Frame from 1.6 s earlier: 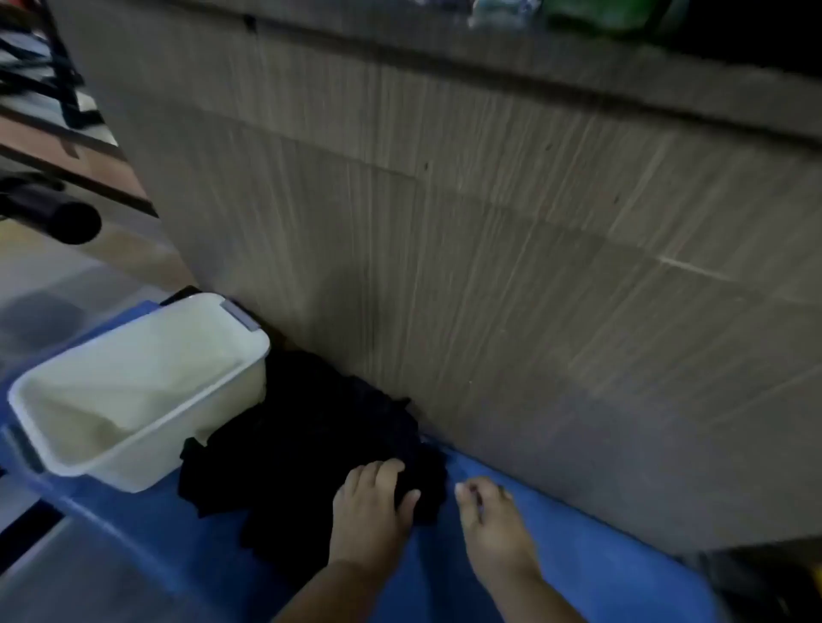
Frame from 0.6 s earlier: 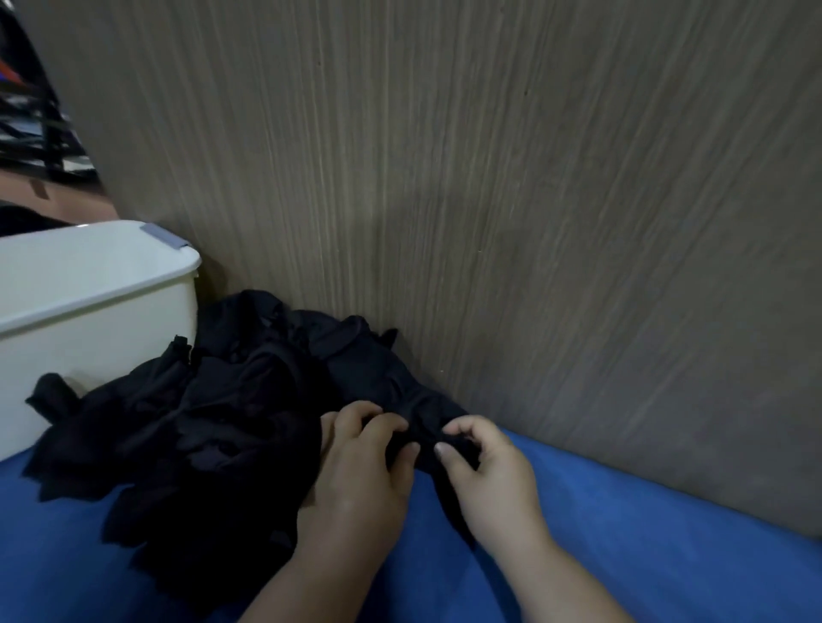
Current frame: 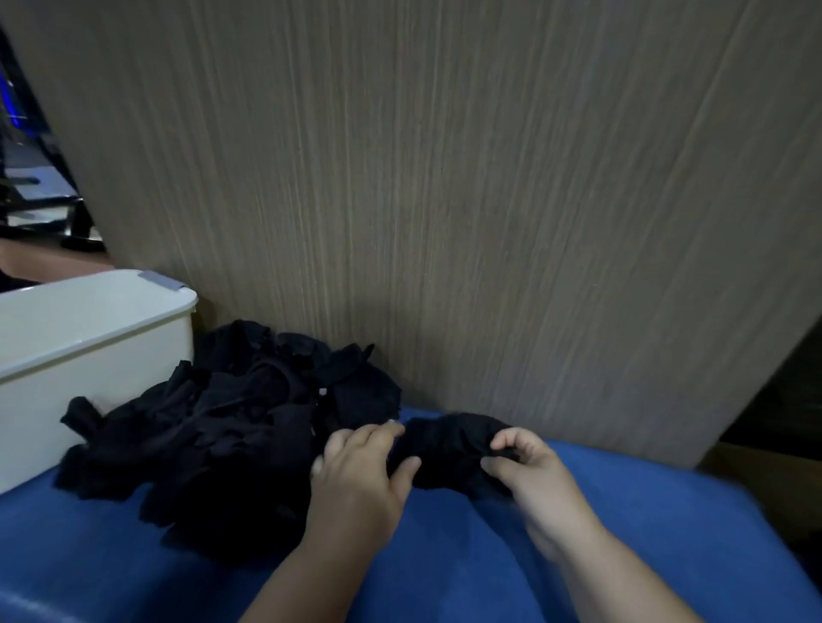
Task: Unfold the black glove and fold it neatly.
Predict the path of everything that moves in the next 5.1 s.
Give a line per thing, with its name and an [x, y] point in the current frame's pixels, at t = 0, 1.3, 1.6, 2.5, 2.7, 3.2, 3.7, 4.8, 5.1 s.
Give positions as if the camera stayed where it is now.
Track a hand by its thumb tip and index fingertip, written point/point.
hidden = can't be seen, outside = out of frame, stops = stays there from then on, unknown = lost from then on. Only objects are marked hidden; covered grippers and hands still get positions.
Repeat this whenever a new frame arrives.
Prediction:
black fingerless glove: [452, 450] outside outside outside outside outside outside [673, 618] [683, 621]
left hand: [418, 444]/[405, 410] [583, 617]/[562, 615] outside outside/[670, 612] outside/[666, 613] outside outside outside/[723, 598] outside/[638, 570]
right hand: [482, 469]/[490, 456] outside/[724, 576] outside/[720, 615] outside outside outside outside outside/[766, 591] outside/[744, 572]

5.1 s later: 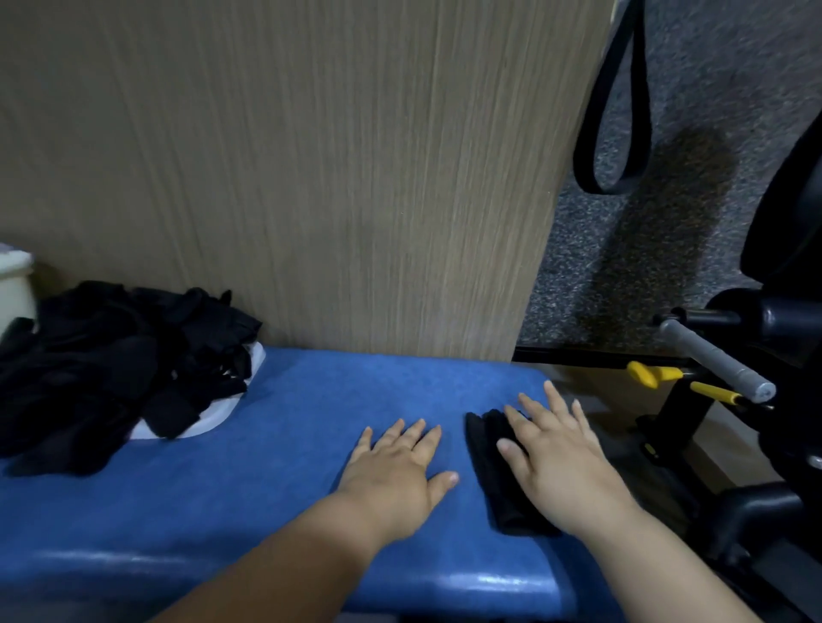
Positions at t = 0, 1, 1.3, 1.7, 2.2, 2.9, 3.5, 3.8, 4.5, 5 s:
black fingerless glove: [503, 470] [547, 453] stops
black fingerless glove: [216, 321] [216, 321] [215, 325] [231, 323] [329, 410] [378, 421] [405, 437] [413, 435] [399, 443] [405, 448]
left hand: [452, 468]/[438, 418] [173, 397]/[163, 368] [177, 383]/[164, 355] [197, 375]/[188, 353] [280, 381]/[302, 399] [368, 438]/[381, 394] [373, 443]/[385, 415] [392, 446]/[396, 421] [378, 440]/[393, 432] [386, 450]/[362, 457]
right hand: [501, 437]/[500, 400] [229, 351]/[236, 362] [224, 326]/[238, 354] [254, 329]/[246, 330] [353, 406]/[339, 397] [395, 411]/[398, 399] [419, 449]/[421, 435] [421, 449]/[427, 437] [402, 460]/[411, 451] [435, 450]/[435, 447]

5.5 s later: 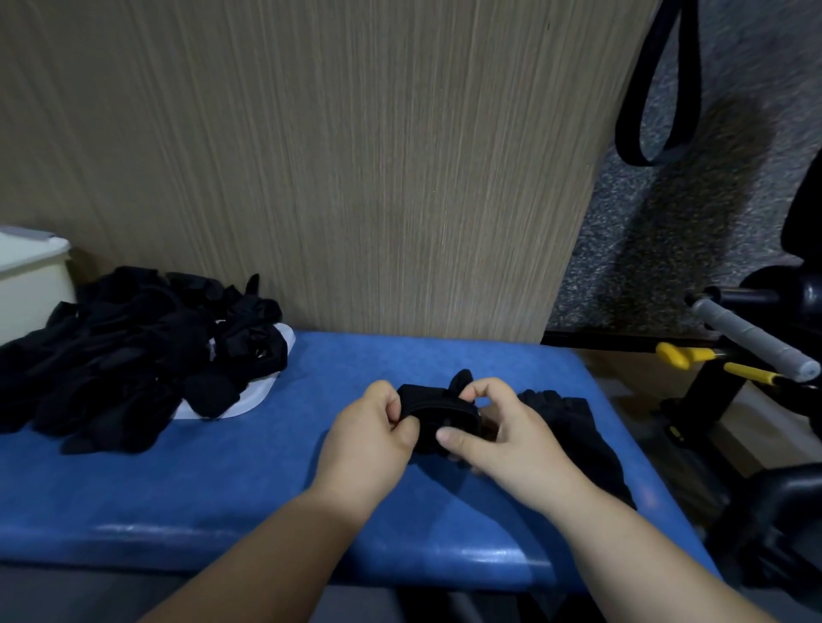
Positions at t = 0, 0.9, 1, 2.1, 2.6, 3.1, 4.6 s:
black fingerless glove: [581, 439] [581, 439] [581, 439] [581, 439] [581, 439] [561, 450] [483, 427]
black fingerless glove: [437, 414] [441, 426] [438, 426] [443, 433] [456, 437] [484, 454] [484, 493]
left hand: [407, 411]/[390, 419] [416, 421]/[411, 381] [410, 425]/[423, 385] [447, 445]/[439, 404] [444, 449]/[459, 409] [468, 465]/[487, 430] [455, 406]/[428, 433]
right hand: [436, 430]/[459, 408] [484, 434]/[441, 411] [479, 443]/[439, 424] [466, 446]/[452, 405] [478, 439]/[462, 403] [586, 435]/[630, 461] [501, 412]/[505, 394]

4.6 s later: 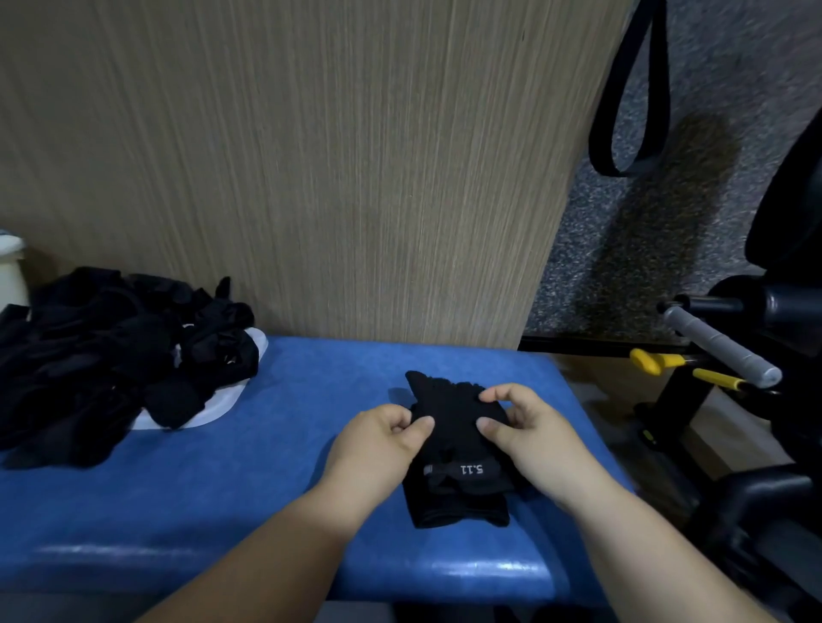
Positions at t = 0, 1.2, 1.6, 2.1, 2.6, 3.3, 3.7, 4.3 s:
black fingerless glove: [459, 434] [447, 457] [449, 457] [451, 455] [452, 440] [445, 449] [442, 455] [419, 447]
black fingerless glove: [456, 504] [453, 498] [457, 505] [460, 497] [452, 424] [446, 441] [443, 448] [419, 439]
left hand: [428, 414]/[400, 443] [429, 457]/[439, 419] [389, 461]/[414, 401] [411, 480]/[434, 450] [418, 431]/[420, 427] [422, 422]/[430, 379] [434, 453]/[438, 406] [377, 429]/[364, 388]
right hand: [475, 420]/[479, 402] [464, 456]/[451, 415] [519, 445]/[480, 411] [500, 494]/[467, 445] [470, 459]/[476, 449] [465, 422]/[479, 390] [452, 437]/[438, 401] [438, 440]/[450, 416]

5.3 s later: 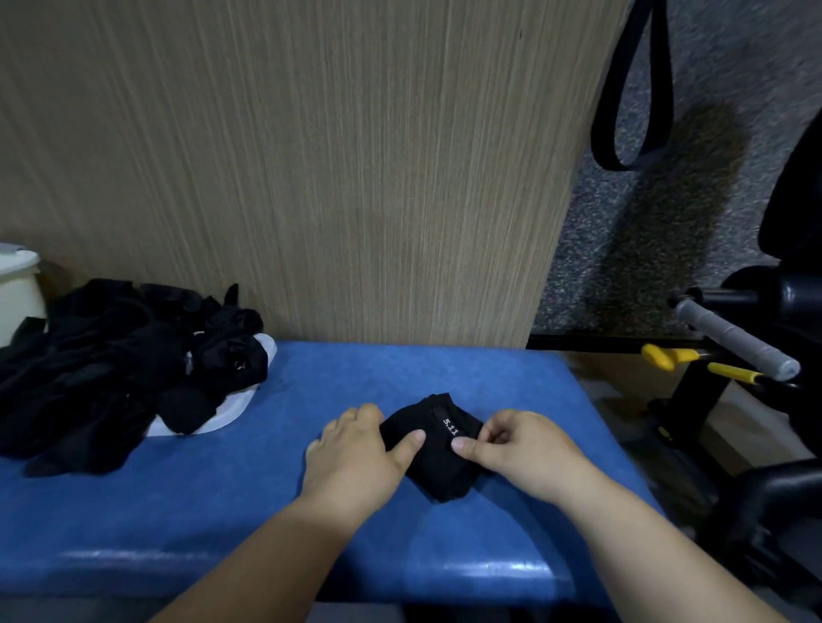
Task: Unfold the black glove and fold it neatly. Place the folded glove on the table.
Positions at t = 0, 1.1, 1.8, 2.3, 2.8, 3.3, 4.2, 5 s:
black fingerless glove: [437, 450] [435, 449] [467, 401] [514, 357] [507, 359] stops
black fingerless glove: [437, 444] [433, 444] [465, 395] [514, 353] [507, 355] stops
left hand: [419, 425]/[384, 432] [405, 412]/[374, 412] [461, 392]/[435, 373] [497, 338]/[476, 327] [486, 337]/[491, 320] [494, 351]/[489, 331] [345, 371]/[340, 354] [181, 400]/[175, 370]
right hand: [450, 443]/[485, 453] [457, 429]/[469, 417] [485, 379]/[494, 384] [531, 344]/[544, 342] [522, 351]/[523, 321] [511, 348]/[515, 333] [436, 358]/[431, 361] [233, 360]/[262, 369]

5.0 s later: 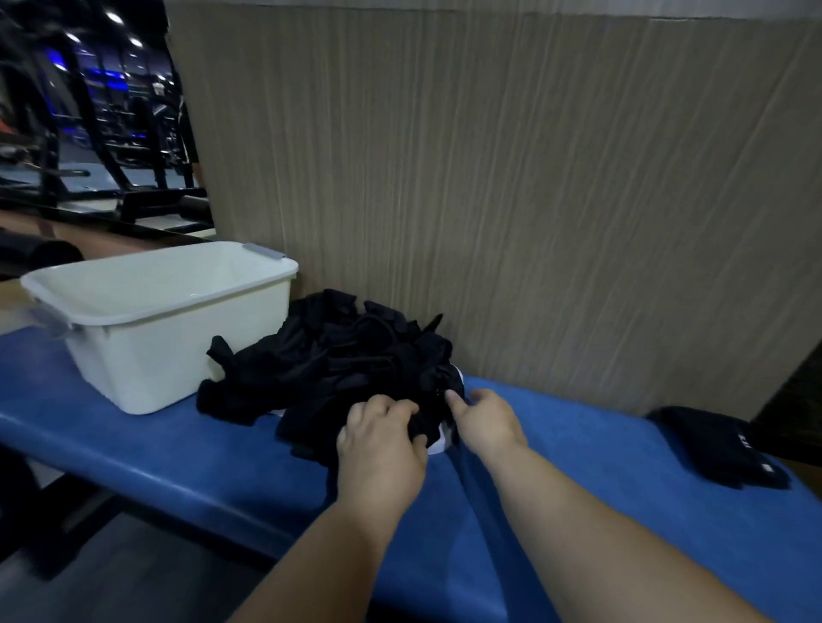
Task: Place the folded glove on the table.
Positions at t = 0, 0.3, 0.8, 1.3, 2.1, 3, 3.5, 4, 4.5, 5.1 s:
black fingerless glove: [437, 385] [444, 387] [456, 391] [531, 403] [605, 465] [629, 457] [633, 475] [611, 479] [600, 462] [632, 479]
left hand: [423, 421]/[415, 390] [433, 419]/[420, 384] [448, 421]/[428, 383] [500, 428]/[481, 382] [609, 475]/[605, 459] [610, 473]/[627, 454] [618, 487]/[616, 495] [600, 480]/[587, 491] [579, 469]/[571, 478] [631, 498]/[613, 493]
right hand: [449, 389]/[461, 400] [454, 398]/[467, 416] [459, 383]/[477, 380] [568, 396]/[561, 404] [649, 494]/[652, 467] [660, 490]/[637, 457] [639, 488]/[686, 511] [640, 500]/[681, 509] [695, 452]/[671, 502] [658, 479]/[638, 462]

